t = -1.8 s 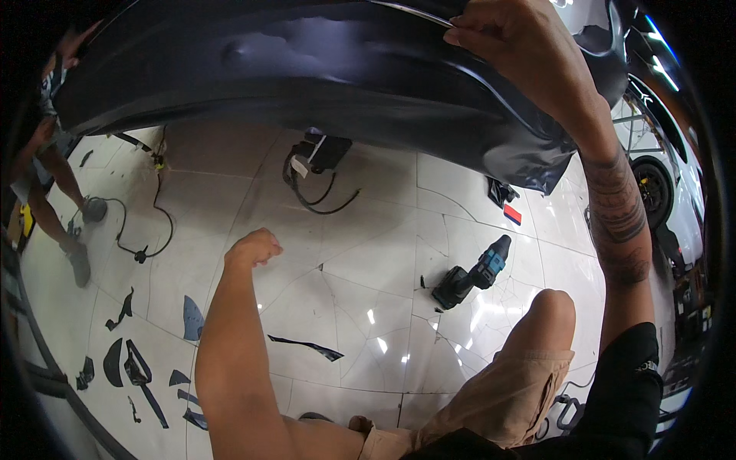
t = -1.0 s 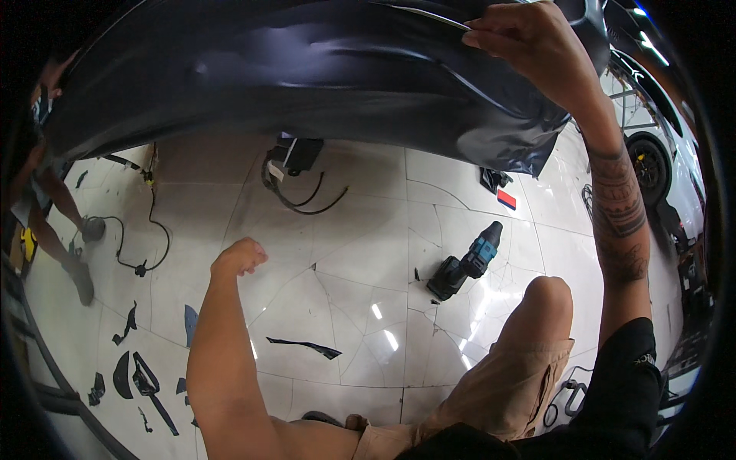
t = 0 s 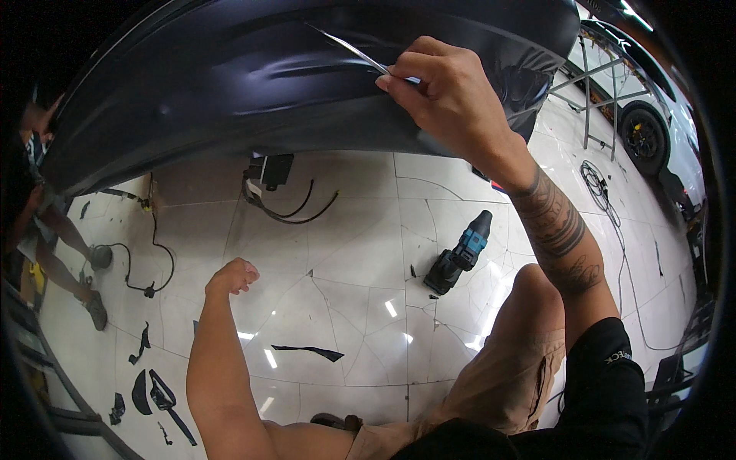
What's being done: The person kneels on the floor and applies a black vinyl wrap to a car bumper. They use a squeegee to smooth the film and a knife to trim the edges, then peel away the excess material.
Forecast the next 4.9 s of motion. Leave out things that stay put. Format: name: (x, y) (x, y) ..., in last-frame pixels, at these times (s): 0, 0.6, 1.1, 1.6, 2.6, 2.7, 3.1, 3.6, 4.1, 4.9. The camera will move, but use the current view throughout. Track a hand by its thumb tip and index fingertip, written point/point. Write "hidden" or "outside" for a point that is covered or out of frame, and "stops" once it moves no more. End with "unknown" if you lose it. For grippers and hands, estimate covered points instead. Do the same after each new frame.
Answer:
slim silver utility knife: (370, 61) (405, 49) (404, 52) (424, 47) (450, 33) (450, 32) (465, 32) (470, 31) (473, 29) (503, 47)
left hand: (257, 277)/(255, 278) (256, 278)/(253, 278) (311, 163)/(311, 154) (320, 165)/(320, 151) (439, 128)/(448, 64) (436, 125)/(445, 61) (452, 113)/(450, 52) (454, 111)/(462, 51) (446, 102)/(440, 41) (486, 107)/(500, 58)
right hand: (386, 82)/(392, 78) (428, 58)/(433, 57) (419, 67)/(430, 61) (451, 55)/(457, 62) (490, 36)/(498, 24) (489, 36)/(498, 23) (494, 34)/(509, 31) (509, 32)/(508, 30) (509, 25)/(497, 18) (529, 47)/(530, 44)

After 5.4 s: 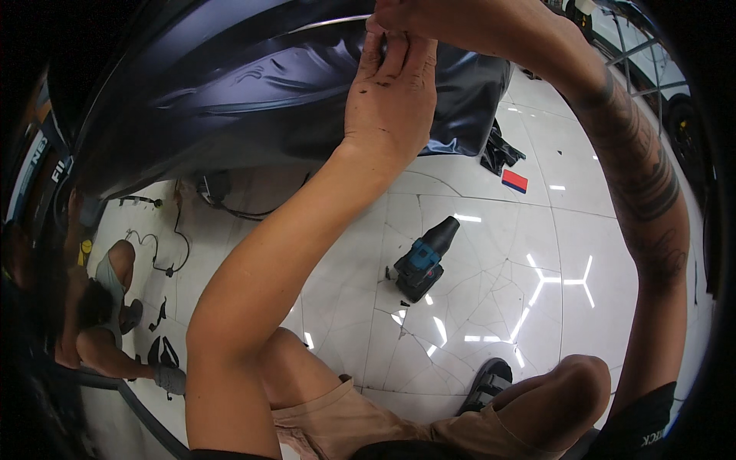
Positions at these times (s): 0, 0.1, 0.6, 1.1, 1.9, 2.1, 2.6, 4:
slim silver utility knife: (347, 18) (362, 17) (427, 10) (477, 10) (486, 9) (504, 15) outside (532, 34)
left hand: (413, 92)/(424, 29) (420, 91)/(434, 29) (467, 81)/(506, 46) (513, 71)/(529, 42) (501, 86)/(531, 58) (505, 89)/(530, 65) (495, 95)/(522, 73) (493, 103)/(511, 79)
right hand: (406, 2)/(420, 19) (420, 4)/(430, 19) (464, 12)/(472, 18) (503, 13)/(506, 19) (511, 19)/(522, 22) (526, 26)/(538, 33) (522, 18)/(536, 24) (554, 46)/(551, 50)

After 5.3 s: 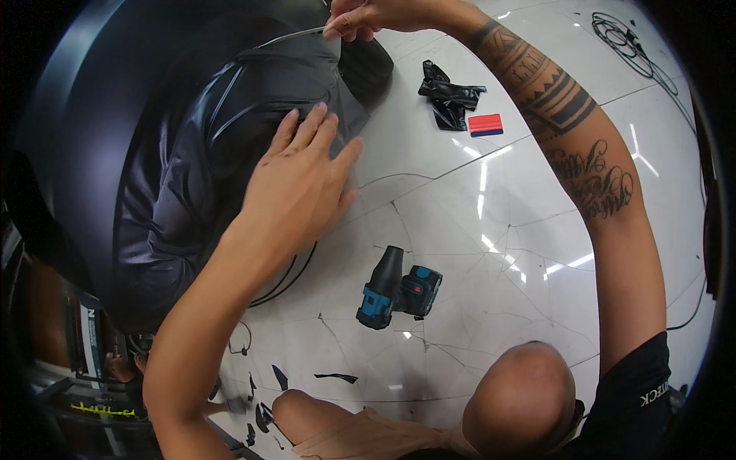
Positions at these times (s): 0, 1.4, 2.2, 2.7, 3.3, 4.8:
slim silver utility knife: (308, 32) (328, 26) (334, 62) (357, 74) (360, 82) (359, 81)
black vinyl wrap sheet: (190, 167) (190, 167) (190, 167) (228, 154) (251, 151) (231, 176)
left hand: (345, 185)/(351, 143) (347, 126)/(351, 73) (336, 165)/(330, 125) (306, 159)/(298, 159) (352, 157)/(345, 144) (285, 199)/(293, 177)
right hand: (331, 29)/(341, 32) (355, 29)/(367, 33) (354, 69)/(363, 78) (371, 84)/(376, 89) (371, 94)/(373, 101) (364, 101)/(373, 100)

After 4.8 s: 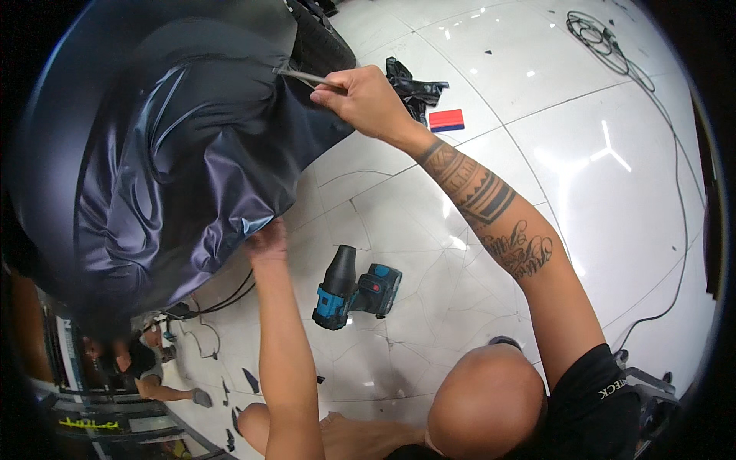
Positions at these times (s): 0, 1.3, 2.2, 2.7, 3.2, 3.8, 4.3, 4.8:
slim silver utility knife: (308, 77) (334, 62) (335, 364) hidden hidden hidden hidden hidden
black vinyl wrap sheet: (184, 178) (196, 144) (161, 218) (161, 218) (206, 159) (202, 163) (194, 153) (194, 166)
left hand: (238, 200)/(247, 177) (243, 187)/(258, 160) (316, 358)/(345, 352) unknown
right hand: (312, 97)/(323, 96) (322, 79)/(319, 87) (397, 381)/(363, 350) unknown

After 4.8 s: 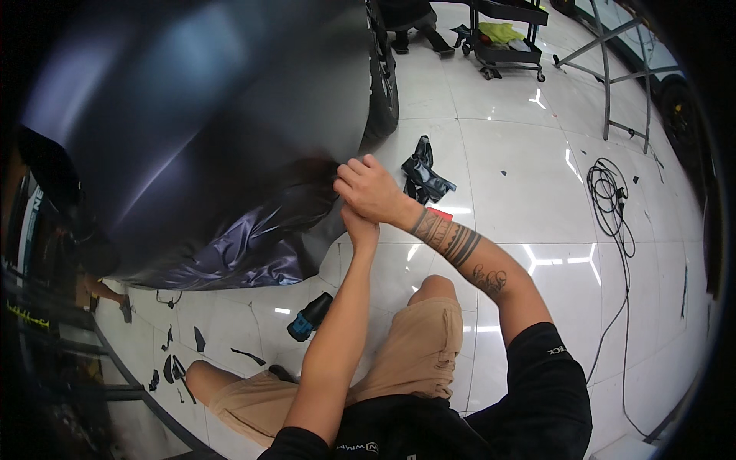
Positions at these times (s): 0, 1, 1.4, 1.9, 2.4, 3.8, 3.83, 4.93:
black vinyl wrap sheet: (253, 213) (251, 216) (254, 205) (242, 192) (256, 204) (238, 205) (239, 204) (238, 197)
left hand: (371, 193)/(367, 191) (342, 210)/(344, 203) (352, 246)/(353, 246) (330, 233)/(337, 223) (316, 163)/(338, 149) (320, 158)/(347, 135) (320, 158)/(347, 135) (339, 287)/(343, 275)
right hand: (347, 194)/(347, 187) (350, 178)/(354, 174) (344, 175)/(349, 171) (341, 189)/(343, 182) (341, 174)/(339, 171) (332, 193)/(333, 191) (333, 193)/(334, 190) (343, 164)/(340, 164)

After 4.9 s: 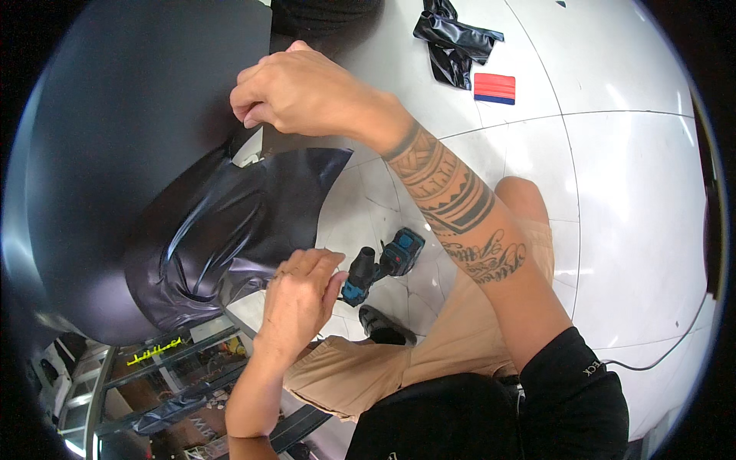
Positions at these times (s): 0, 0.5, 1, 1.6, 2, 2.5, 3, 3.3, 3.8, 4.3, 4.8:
black vinyl wrap sheet: (207, 207) (201, 213) (203, 211) (206, 210) (201, 222) (203, 223) (211, 238) (217, 223) (215, 227) (211, 233) (211, 232)
left hand: (338, 277)/(338, 259) (336, 285)/(334, 270) (341, 250)/(343, 241) (347, 226)/(350, 217) (350, 236)/(354, 226) (330, 164)/(275, 139) (377, 234)/(376, 214) (346, 236)/(350, 222) (347, 241)/(350, 223) (293, 192)/(301, 179) (263, 137)/(281, 138)
right hand: (248, 120)/(250, 118) (270, 128)/(272, 128) (267, 126)/(269, 127) (267, 126)/(269, 124) (264, 115)/(267, 109) (253, 105)/(264, 98) (273, 110)/(283, 103) (288, 135)/(290, 133) (259, 124)/(262, 116) outside outside

